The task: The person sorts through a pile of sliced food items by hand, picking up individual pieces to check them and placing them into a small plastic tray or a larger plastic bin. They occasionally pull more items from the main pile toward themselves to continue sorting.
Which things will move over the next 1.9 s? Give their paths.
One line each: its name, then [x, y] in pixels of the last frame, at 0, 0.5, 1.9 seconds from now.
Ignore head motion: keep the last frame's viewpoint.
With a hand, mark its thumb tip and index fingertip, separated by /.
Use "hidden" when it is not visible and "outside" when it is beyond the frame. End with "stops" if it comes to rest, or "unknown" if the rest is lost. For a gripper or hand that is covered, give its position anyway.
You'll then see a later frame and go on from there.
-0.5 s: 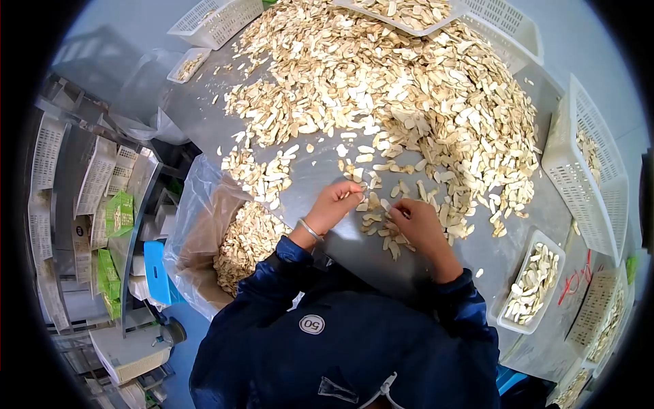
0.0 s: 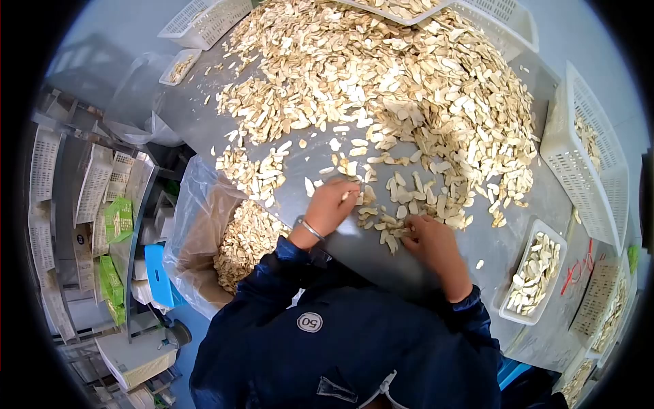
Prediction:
pale dried slice: [346, 195] [377, 215] [350, 203]
left hand: [357, 195]/[359, 192] [387, 219]/[389, 214] [367, 203]/[368, 201]
right hand: [406, 234]/[411, 226] [412, 233]/[412, 240] [437, 170]/[433, 169]

